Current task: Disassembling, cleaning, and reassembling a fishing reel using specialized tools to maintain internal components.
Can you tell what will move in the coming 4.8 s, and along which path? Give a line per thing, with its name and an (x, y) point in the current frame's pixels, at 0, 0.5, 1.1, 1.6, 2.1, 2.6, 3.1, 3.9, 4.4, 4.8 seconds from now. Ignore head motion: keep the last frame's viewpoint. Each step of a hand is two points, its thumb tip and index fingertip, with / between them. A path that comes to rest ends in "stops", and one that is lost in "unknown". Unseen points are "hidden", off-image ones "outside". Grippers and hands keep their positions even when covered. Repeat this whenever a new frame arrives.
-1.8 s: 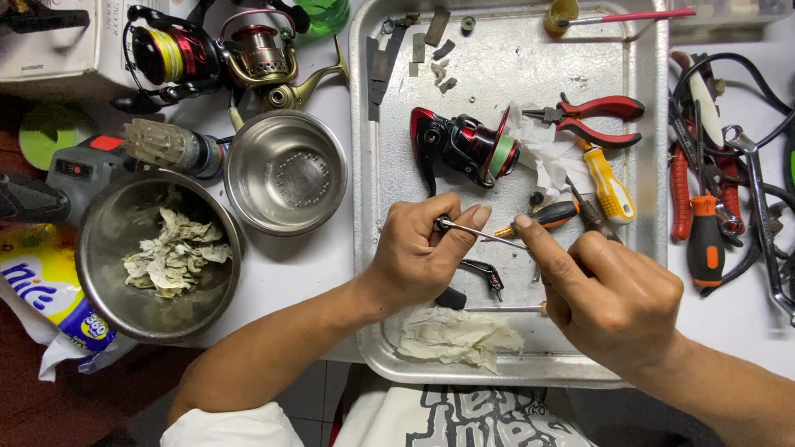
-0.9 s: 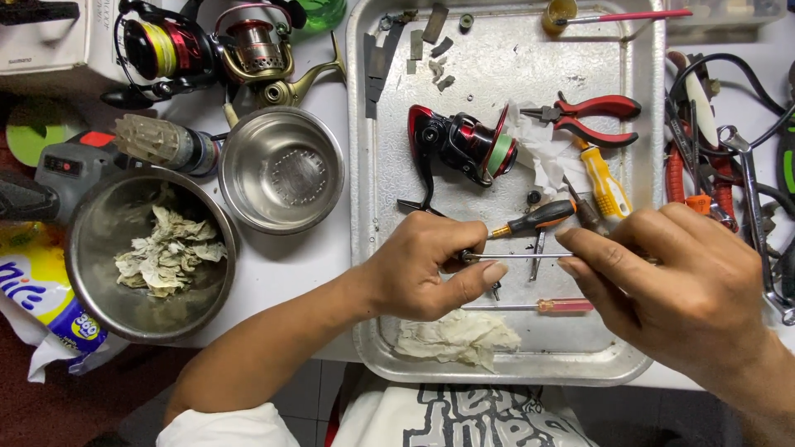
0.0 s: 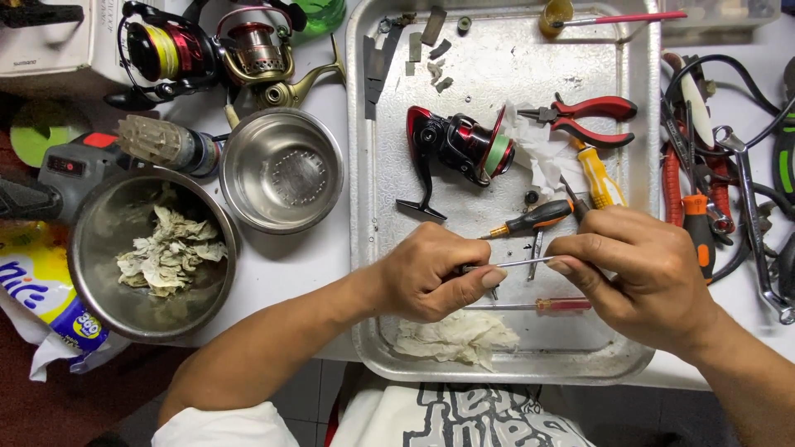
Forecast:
small black cylindrical reel part: (463, 269) (474, 258) (466, 229) (459, 220) (455, 222) (457, 229) (445, 225) (380, 215) (371, 228) (487, 261)
thin screwdriver with amber handle: (554, 258) (565, 263) (548, 251) (539, 244) (539, 242) (553, 251) (567, 243) (591, 213) (586, 208) (584, 219)
left hand: (499, 275)/(461, 285) (493, 267)/(466, 263) (490, 244)/(466, 241) (480, 227)/(464, 227) (473, 238)/(466, 224) (492, 264)/(471, 233) (491, 243)/(488, 225) (404, 223)/(403, 203) (402, 241)/(399, 228) (492, 283)/(508, 290)
right hand: (555, 261)/(555, 256) (571, 265)/(565, 257) (555, 257)/(556, 256) (544, 250)/(543, 246) (548, 251)/(543, 246) (557, 260)/(556, 247) (568, 246)/(569, 235) (596, 218)/(590, 216) (591, 215)/(586, 213) (593, 227)/(581, 217)

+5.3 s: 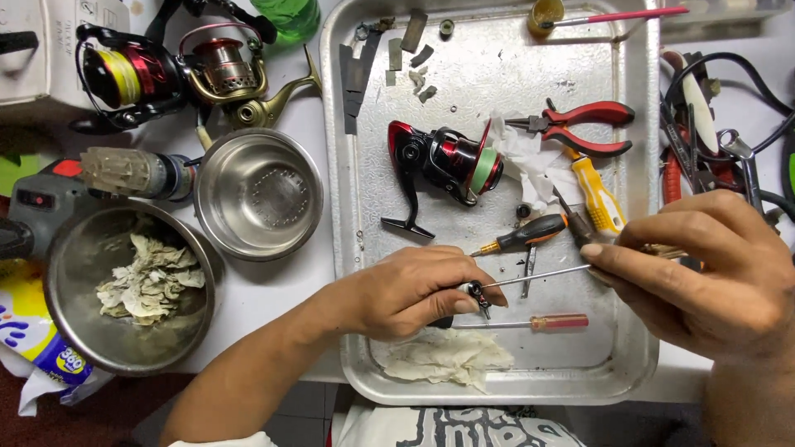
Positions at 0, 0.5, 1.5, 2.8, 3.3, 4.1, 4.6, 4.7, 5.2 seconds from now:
small black cylindrical reel part: (473, 289) (478, 280) (466, 260) (465, 261) (464, 264) (449, 248) stops
thin screwdriver with amber handle: (584, 267) (583, 267) (571, 268) (563, 268) (557, 269) (558, 250) (553, 258) stops
left hand: (470, 303)/(497, 296) (476, 298)/(505, 260) (474, 269)/(463, 253) (470, 270)/(458, 259) (451, 257)/(459, 260) (437, 255)/(457, 253) (439, 258)/(460, 259) (438, 257)/(460, 259) (435, 248)/(457, 257)
right hand: (600, 267)/(590, 244) (595, 265)/(587, 248) (586, 275)/(575, 257) (586, 272)/(568, 259) (575, 273)/(559, 264) (577, 260)/(554, 243) (568, 267)/(549, 249) stops

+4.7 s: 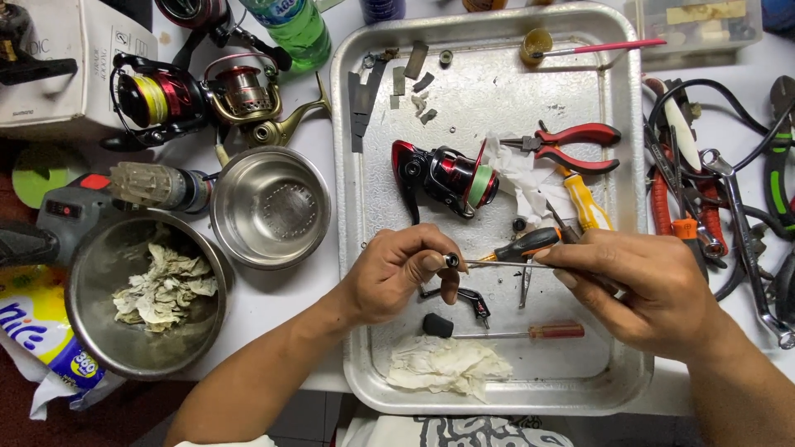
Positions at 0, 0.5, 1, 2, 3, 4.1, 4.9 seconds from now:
small black cylindrical reel part: (451, 261) (450, 257) (454, 259) (457, 256) (460, 267) (463, 263) (463, 273)
thin screwdriver with amber handle: (547, 266) (545, 262) (545, 265) (539, 257) (533, 268) (536, 269) (535, 283)
left hand: (438, 262)/(460, 266) (436, 255)/(456, 265) (442, 259)/(457, 266) (450, 256)/(458, 271) (463, 277)/(455, 259) (462, 275)/(464, 253) (453, 268)/(462, 263)
right hand: (562, 275)/(541, 255) (560, 273)/(540, 255) (560, 275)/(536, 255) (562, 260)/(540, 250) (564, 283)/(532, 262) (576, 278)/(535, 266) (562, 290)/(521, 279)

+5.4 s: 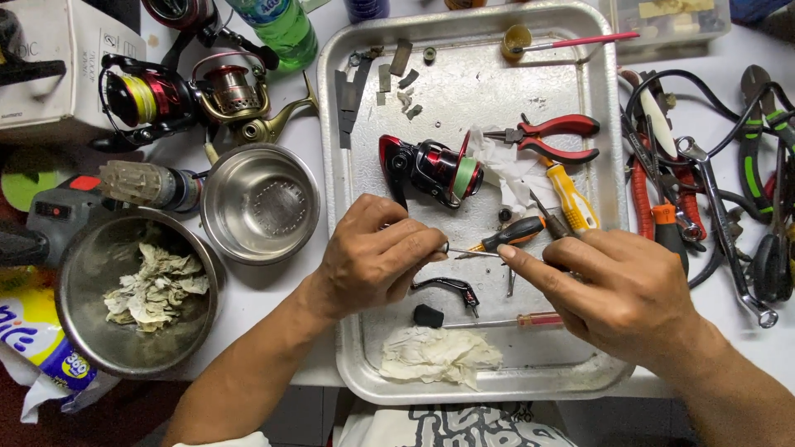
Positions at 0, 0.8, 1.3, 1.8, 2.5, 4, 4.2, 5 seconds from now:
small black cylindrical reel part: (443, 248) (439, 247) (454, 262) (445, 259) (443, 255) (428, 249) (429, 246) (438, 251)
thin screwdriver with amber handle: (512, 257) (511, 251) (522, 272) (516, 267) (509, 264) (507, 251) (511, 254) (507, 260)
left hand: (443, 254)/(440, 239) (433, 250)/(439, 246) (451, 256)/(451, 256) (446, 261)/(443, 248) (445, 262)/(438, 252) (434, 226)/(411, 267) (432, 220)/(415, 263) (445, 241)/(438, 260)
right hand: (539, 273)/(502, 252) (517, 256)/(500, 241) (555, 277)/(506, 270) (539, 274)/(502, 263) (536, 267)/(498, 251) (525, 251)/(498, 242) (530, 258)/(502, 248) (536, 272)/(494, 254)

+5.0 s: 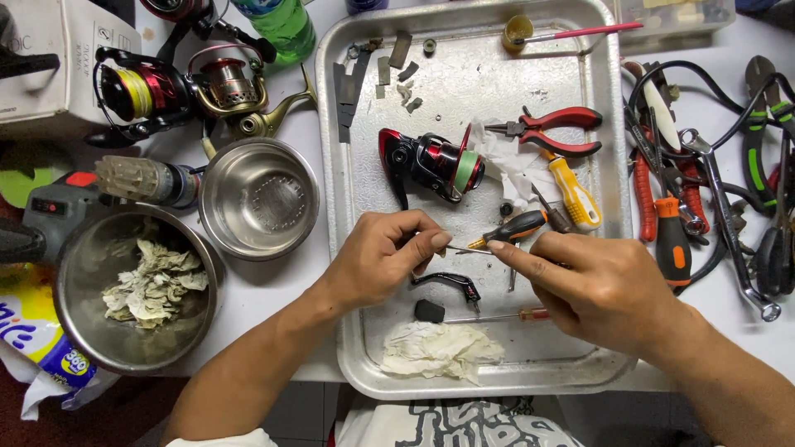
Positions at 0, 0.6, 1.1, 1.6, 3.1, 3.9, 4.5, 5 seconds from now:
small black cylindrical reel part: (440, 246) (438, 231) (444, 239) (436, 240) (425, 230) (413, 225) (398, 251) (396, 248)
thin screwdriver with amber handle: (509, 255) (524, 242) (515, 255) (523, 230) (517, 291) (517, 291) hidden hidden
crumpled stained white tissue: (441, 350) (441, 350) (441, 350) (441, 350) (441, 350) (403, 351) (502, 283) (481, 245)
left hand: (446, 236)/(439, 255) (429, 231)/(441, 235) (440, 238)/(445, 243) (429, 230)/(431, 253) (420, 234)/(425, 223) (404, 222)/(425, 224) (394, 243)/(405, 253) (442, 250)/(445, 244)
right hand: (539, 267)/(496, 249) (528, 252)/(508, 236) (521, 262)/(498, 247) (543, 239)/(519, 221) (500, 356)/(515, 359) (400, 366)/(395, 338) (481, 257)/(475, 249) (457, 258)/(452, 230)

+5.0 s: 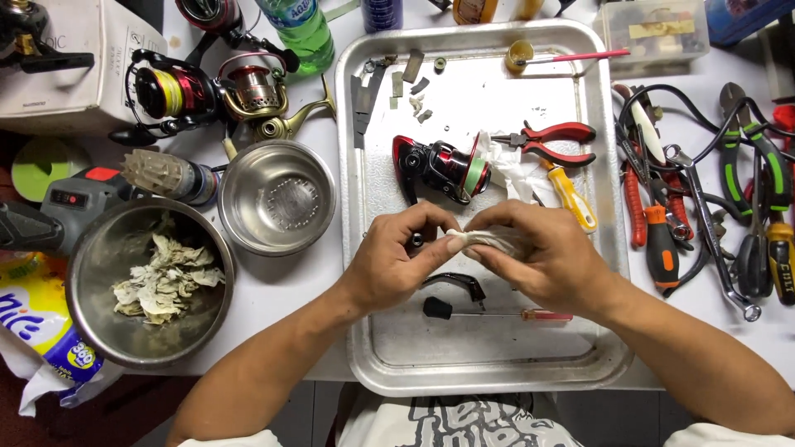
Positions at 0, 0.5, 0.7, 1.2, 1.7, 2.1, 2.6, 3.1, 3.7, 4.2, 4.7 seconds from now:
small black cylindrical reel part: (416, 240) (419, 248) (424, 253) (426, 251) (427, 247) (435, 250) (452, 257) (462, 266) (462, 259) (457, 262) (461, 250)
crumpled stained white tissue: (491, 242) (483, 243) (496, 243) (474, 246) (485, 254) (501, 254) (506, 260) (506, 267) (505, 257) (496, 267) (496, 254)
left hand: (460, 242)/(461, 237) (467, 238)/(472, 236) (473, 245)/(476, 242) (475, 249)/(469, 246) (469, 248)/(469, 251) (469, 266)/(470, 247) (472, 264)/(476, 238) (479, 280)/(471, 254) (470, 269)/(464, 254) (469, 268)/(468, 252) (468, 263)/(474, 241)
right hand: (472, 251)/(468, 224) (478, 249)/(463, 240) (481, 251)/(476, 211) (481, 240)/(471, 242) (482, 252)/(471, 251) (485, 252)/(479, 244) (489, 260)/(478, 252) (490, 266)/(480, 262) (483, 261)/(477, 244) (487, 269)/(470, 261) (479, 257)/(483, 247)

